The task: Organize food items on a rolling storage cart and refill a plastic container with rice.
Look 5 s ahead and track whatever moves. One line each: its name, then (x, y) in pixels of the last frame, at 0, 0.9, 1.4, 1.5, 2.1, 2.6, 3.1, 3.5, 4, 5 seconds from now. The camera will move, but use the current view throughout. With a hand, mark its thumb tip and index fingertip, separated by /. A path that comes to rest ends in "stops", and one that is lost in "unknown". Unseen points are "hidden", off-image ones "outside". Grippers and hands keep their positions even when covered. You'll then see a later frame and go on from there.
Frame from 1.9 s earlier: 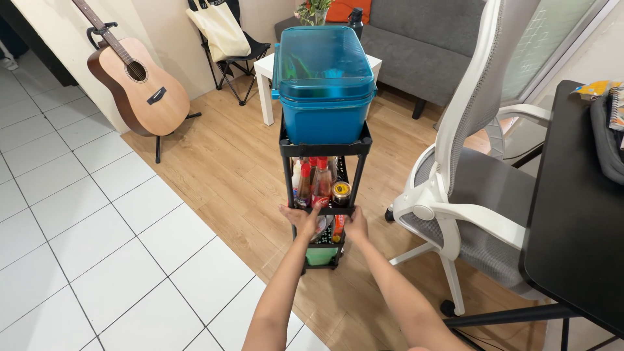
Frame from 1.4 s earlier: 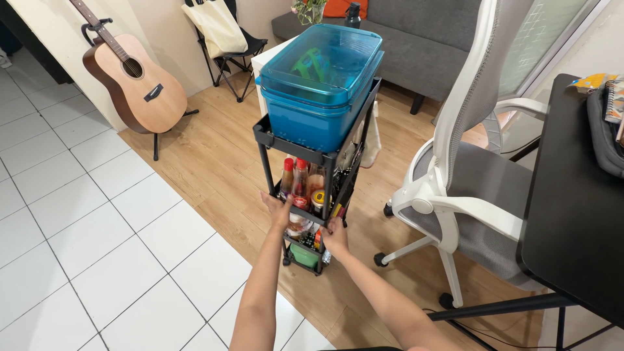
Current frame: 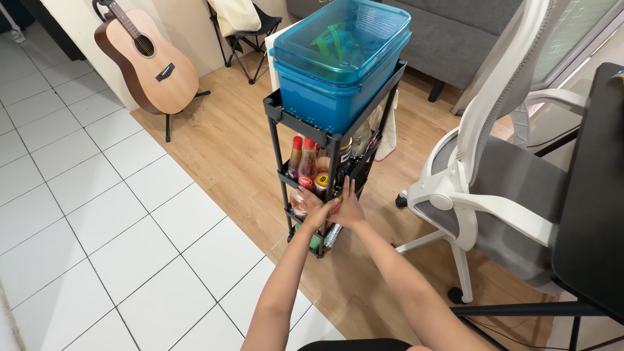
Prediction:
black rolling storage cart: (327, 171) (339, 174) (345, 185) (345, 189) (356, 174) stops
green plastic container: (312, 240) (312, 240) (312, 240) (312, 240) (347, 259) (352, 264) (378, 261) (405, 218) (550, 238) outside
green container lid: (312, 237) (312, 237) (312, 237) (312, 237) (346, 256) (351, 257) (378, 255) (414, 201) (621, 228) outside
left hand: (339, 197)/(299, 185) (314, 196)/(312, 195) (334, 219)/(334, 218) (333, 223)/(335, 223) (295, 276)/(291, 271) (319, 264)/(317, 260) (359, 243)/(353, 250) (385, 191)/(381, 202) (549, 205)/(529, 217) (608, 219)/outside
right hand: (324, 218)/(348, 176) (356, 198)/(365, 183) (370, 236)/(378, 238) (356, 254)/(359, 256) (341, 252)/(340, 253) (360, 264)/(360, 262) (399, 266)/(397, 265) (441, 223)/(437, 219) (618, 292)/outside outside

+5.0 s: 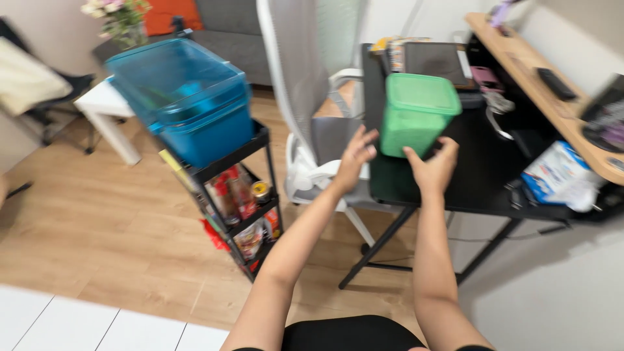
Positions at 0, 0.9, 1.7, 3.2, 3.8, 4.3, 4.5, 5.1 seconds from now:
red rice bag: (215, 235) (223, 249) (213, 253) (216, 216) (343, 146) (575, 152) (606, 148) (593, 137)
left hand: (372, 151)/(376, 135) (216, 251)/(210, 252) (201, 248)/(201, 243) (155, 240)/(144, 235) (283, 221)/(282, 214) (451, 172)/(433, 172) (490, 152)/(479, 154) (497, 142)/(482, 146)
right hand: (406, 148)/(440, 137) (234, 279)/(225, 255) (233, 281)/(240, 253) (239, 215)/(238, 217) (364, 161)/(364, 150) outside/(623, 141) outside (563, 184)/(584, 178)

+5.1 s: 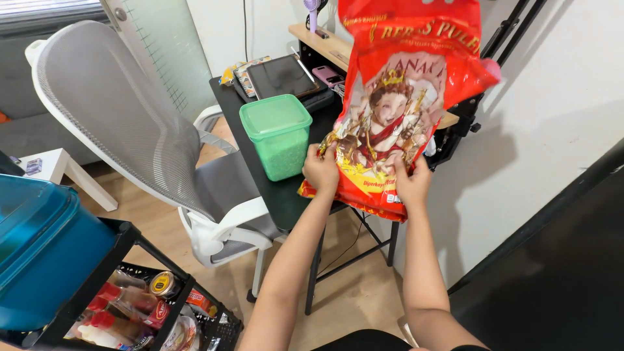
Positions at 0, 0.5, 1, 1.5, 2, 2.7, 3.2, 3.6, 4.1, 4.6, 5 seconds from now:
green plastic container: (280, 141) (280, 141) (280, 141) (280, 141) (280, 141) (280, 141) (280, 141) (280, 141) (280, 141) (248, 154) (254, 153)
green container lid: (275, 116) (275, 116) (275, 116) (275, 116) (275, 116) (275, 116) (275, 116) (275, 116) (275, 116) (240, 133) (259, 76)
red rice bag: (395, 112) (360, 93) (369, 93) (368, 112) (367, 131) (388, 133) (367, 103) (357, 85) stops
left hand: (333, 142)/(325, 149) (356, 203)/(318, 163) (327, 214)/(313, 167) (326, 223)/(312, 173) (324, 227)/(309, 178) (290, 198)/(286, 183) (237, 161)/(230, 151) (241, 173)/(240, 159) (235, 168)/(235, 155) (248, 164)/(204, 131) (251, 168)/(221, 135)
right hand: (391, 160)/(403, 148) (375, 136)/(381, 137) (357, 147)/(368, 137) (351, 160)/(361, 158) (345, 173)/(356, 175) (357, 162)/(367, 161) (322, 175)/(348, 145) (233, 167)/(231, 138) (241, 171)/(235, 148) (246, 177)/(232, 160) (274, 67)/(278, 66)

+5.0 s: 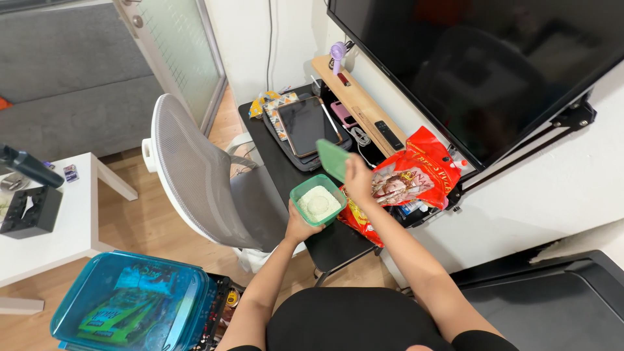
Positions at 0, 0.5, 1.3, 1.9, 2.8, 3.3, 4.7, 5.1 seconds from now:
green container lid: (333, 160) (341, 174) (331, 178) stops
clear plastic measuring cup: (318, 205) (318, 205) (326, 201) (324, 192) (323, 195) (325, 195) (341, 232) (341, 232)
left hand: (324, 224)/(297, 193) (316, 200)/(308, 183) (321, 214)/(327, 193) (321, 205)/(324, 182) (324, 211)/(314, 193) (330, 209)/(316, 184) (352, 210)/(336, 194) (418, 203)/(416, 187)
right hand: (348, 159)/(348, 154) (353, 169)/(351, 171) (343, 173)/(347, 164) (332, 187)/(329, 181) (321, 189)/(320, 188) (324, 210)/(328, 197) (361, 226)/(371, 209) (432, 206)/(438, 205)

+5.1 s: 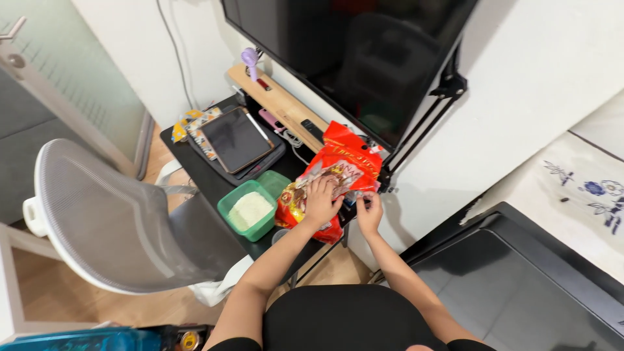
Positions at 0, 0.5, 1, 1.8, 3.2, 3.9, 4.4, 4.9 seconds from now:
red rice bag: (330, 180) (329, 174) (310, 177) (288, 161) (301, 184) (299, 185) (300, 178) (301, 175)
left hand: (341, 196)/(335, 181) (348, 176)/(350, 167) (334, 169)/(332, 168) (230, 151)/(235, 153) (240, 184)/(237, 180) (236, 195)/(228, 196) (237, 195)/(224, 194) (240, 196)/(233, 192)
right hand: (359, 194)/(364, 192) (364, 201)/(363, 197) (346, 211)/(338, 219) (340, 190)/(309, 185) (370, 193)/(377, 179) (359, 180)/(369, 166) (353, 167)/(364, 155) (352, 157)/(363, 146)

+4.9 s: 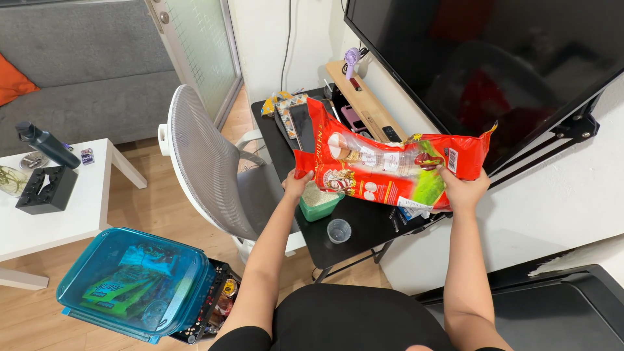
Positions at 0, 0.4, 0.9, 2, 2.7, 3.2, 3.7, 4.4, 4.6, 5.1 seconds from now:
red rice bag: (387, 166) (393, 164) (396, 160) (378, 152) (399, 153) (394, 159) (380, 157) (375, 147) (378, 146) (388, 147)
left hand: (315, 171)/(307, 166) (318, 172)/(303, 167) (321, 174)/(309, 169) (307, 169)/(302, 167) (326, 168)/(318, 170) (321, 178)/(304, 172) (310, 181)/(299, 179) (309, 170)/(301, 168) (312, 167)/(304, 166) (320, 168)/(310, 164)
right hand: (441, 164)/(455, 157) (448, 158)/(461, 154) (450, 153)/(463, 150) (426, 139)/(439, 134) (449, 141)/(463, 137) (443, 144)/(458, 139) (429, 143)/(443, 138) (423, 132)/(436, 127) (429, 132)/(442, 127) (436, 133)/(450, 129)

